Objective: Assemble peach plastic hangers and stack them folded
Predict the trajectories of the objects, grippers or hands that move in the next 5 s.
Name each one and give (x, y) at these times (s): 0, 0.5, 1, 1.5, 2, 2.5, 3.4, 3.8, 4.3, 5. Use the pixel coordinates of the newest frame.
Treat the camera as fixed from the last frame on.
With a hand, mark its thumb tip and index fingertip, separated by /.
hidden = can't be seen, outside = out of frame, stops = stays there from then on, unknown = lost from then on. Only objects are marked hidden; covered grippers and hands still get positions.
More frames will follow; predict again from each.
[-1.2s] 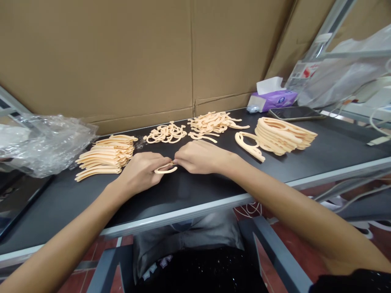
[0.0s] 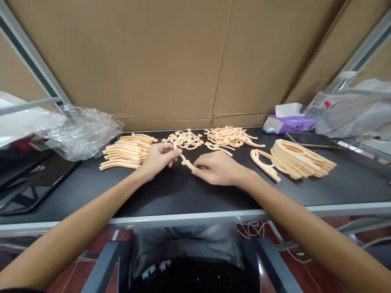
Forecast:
peach plastic hanger body with hook: (186, 162) (187, 156) (183, 159) (183, 165) (184, 163) (185, 163) (186, 163) (186, 159) (187, 158) (189, 173)
peach plastic hanger arm: hidden hidden hidden (123, 166) (121, 169) (134, 189) (162, 190) (157, 168) (157, 168) (161, 170)
left hand: (185, 152)/(178, 157) (187, 155)/(191, 157) (176, 150)/(175, 158) (130, 182)/(130, 162) (124, 179)/(126, 168) (144, 183)/(143, 187) (172, 204)/(174, 208) (175, 170)/(173, 173) (176, 168)/(175, 170) (180, 172)/(181, 175)
right hand: (194, 171)/(198, 173) (193, 164)/(191, 165) (192, 166)/(192, 170) (192, 167)/(193, 169) (194, 165)/(194, 168) (194, 165)/(194, 168) (192, 167)/(195, 169) (194, 163)/(195, 165) (194, 165)/(187, 160) (188, 166)/(188, 169)

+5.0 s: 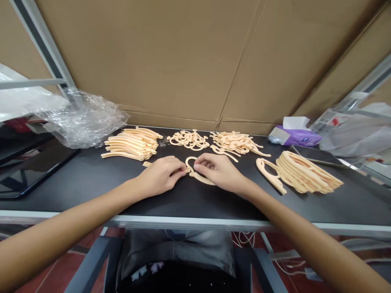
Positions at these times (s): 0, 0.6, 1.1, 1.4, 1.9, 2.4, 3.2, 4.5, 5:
peach plastic hanger body with hook: (194, 174) (194, 164) (200, 159) (200, 160) (195, 163) (195, 163) (192, 162) (194, 168) (194, 169)
peach plastic hanger arm: (165, 168) (170, 170) (175, 172) (175, 165) (171, 168) (170, 166) (169, 167) (170, 167) (172, 170)
left hand: (184, 172)/(185, 175) (189, 182)/(191, 183) (179, 186)/(186, 188) (185, 176)/(190, 176) (187, 173)/(188, 170) (187, 175)/(190, 178) (185, 174)/(187, 176) (186, 174)/(188, 177) (189, 176)/(189, 179)
right hand: (194, 167)/(194, 170) (197, 168)/(198, 169) (198, 166)/(197, 167) (198, 167)/(196, 168) (195, 169)/(193, 172) (194, 170)/(194, 173) (193, 169)/(193, 173) (198, 169)/(195, 173) (195, 175)/(195, 180)

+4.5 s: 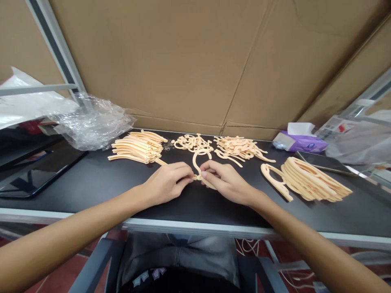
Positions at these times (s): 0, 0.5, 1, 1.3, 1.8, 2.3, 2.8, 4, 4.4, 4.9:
peach plastic hanger arm: (175, 170) (178, 173) (177, 173) (175, 173) (181, 183) (177, 178) (177, 176) (173, 175) (172, 172) (176, 175)
left hand: (191, 178)/(193, 181) (194, 180)/(194, 183) (193, 181)/(194, 185) (192, 180)/(192, 185) (201, 191)/(201, 196) (196, 182)/(197, 188) (195, 184)/(199, 189) (192, 180)/(192, 180) (190, 174)/(192, 175) (190, 178)/(190, 179)
right hand: (203, 173)/(200, 177) (200, 179)/(200, 184) (199, 179)/(198, 187) (198, 178)/(198, 186) (197, 170)/(200, 180) (201, 178)/(200, 185) (200, 180)/(201, 190) (202, 185)/(195, 183) (202, 181)/(198, 177) (200, 177)/(203, 179)

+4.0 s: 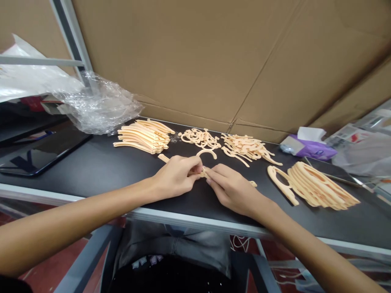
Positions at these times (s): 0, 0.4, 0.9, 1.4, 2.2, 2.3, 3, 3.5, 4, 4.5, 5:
peach plastic hanger body with hook: (205, 171) (204, 166) (203, 167) (204, 164) stops
small notched peach hanger extension: hidden hidden hidden (240, 157) (240, 157) (240, 157) (240, 157) (240, 157) (240, 156) (244, 172) (249, 169)
left hand: (200, 174)/(199, 174) (198, 168)/(199, 169) (197, 172)/(196, 173) (182, 167)/(187, 156) unknown
right hand: (210, 180)/(202, 178) (209, 176)/(205, 171) (207, 172)/(209, 175) (233, 173)/(228, 168) (238, 200)/(243, 178) (238, 200)/(243, 178) (239, 200)/(243, 178) (238, 199)/(243, 179) (244, 168)/(239, 160) (242, 171)/(237, 175) (247, 170)/(241, 171)

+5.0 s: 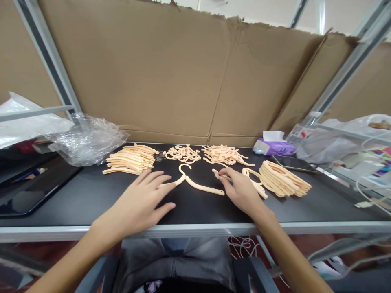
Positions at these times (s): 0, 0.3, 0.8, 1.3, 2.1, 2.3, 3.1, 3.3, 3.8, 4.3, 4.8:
peach plastic hanger body with hook: (185, 177) (184, 174) (168, 185) (166, 182) (167, 181) (169, 181) stops
peach plastic hanger arm: (167, 186) (164, 185) (144, 196) (145, 183) (145, 183) (147, 183) stops
small notched peach hanger extension: (222, 175) (224, 174) (222, 178) (218, 187) (218, 192) (216, 193) stops
left hand: (172, 202)/(176, 186) (215, 193)/(213, 188) (208, 190)/(206, 190) (201, 189)/(202, 190) (202, 190)/(204, 193) (202, 191)/(205, 194) (201, 191)/(205, 195) (199, 192)/(204, 195) stops
right hand: (222, 176)/(218, 178) (225, 175)/(218, 169) (217, 177)/(214, 180) (213, 184)/(219, 195) (212, 187)/(216, 197) (211, 188)/(217, 197) (211, 190)/(219, 198) (212, 189)/(216, 198) (211, 189)/(217, 198) (214, 190)/(218, 201) (219, 194)/(216, 200)

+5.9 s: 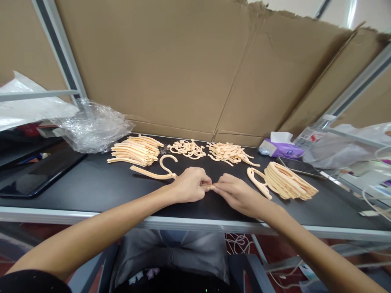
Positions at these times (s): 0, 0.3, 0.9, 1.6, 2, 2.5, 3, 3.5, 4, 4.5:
peach plastic hanger body with hook: (172, 175) (174, 175) (175, 176) (185, 176) (186, 173) (191, 179) (191, 179) (186, 176) (196, 174) (196, 177)
peach plastic hanger arm: (151, 174) (153, 174) (155, 175) (166, 176) (168, 177) (167, 176) (167, 176) (166, 178) (172, 179) (173, 180)
small notched peach hanger extension: (220, 189) (220, 188) (229, 184) (231, 180) (231, 175) (233, 171) (233, 171) (231, 172) (238, 176) (243, 186)
small notched peach hanger extension: hidden hidden hidden (214, 158) (216, 149) (205, 148) (200, 149) (146, 162) (137, 169) (138, 175)
left hand: (210, 188)/(211, 192) (210, 187)/(211, 190) (212, 184)/(212, 186) (216, 191)/(220, 189) (213, 181)/(217, 179) (206, 158)/(205, 152) (202, 150)/(206, 150) (157, 164)/(155, 167) (146, 170)/(144, 173) (147, 175)/(144, 179)
right hand: (216, 188)/(216, 197) (214, 188)/(219, 197) (218, 160)/(214, 164) (212, 159)/(213, 162) (213, 149)/(212, 152) (206, 149)/(202, 153) (201, 153)/(199, 159) (166, 171)/(166, 174) (161, 175)/(161, 179) (161, 177)/(160, 181)

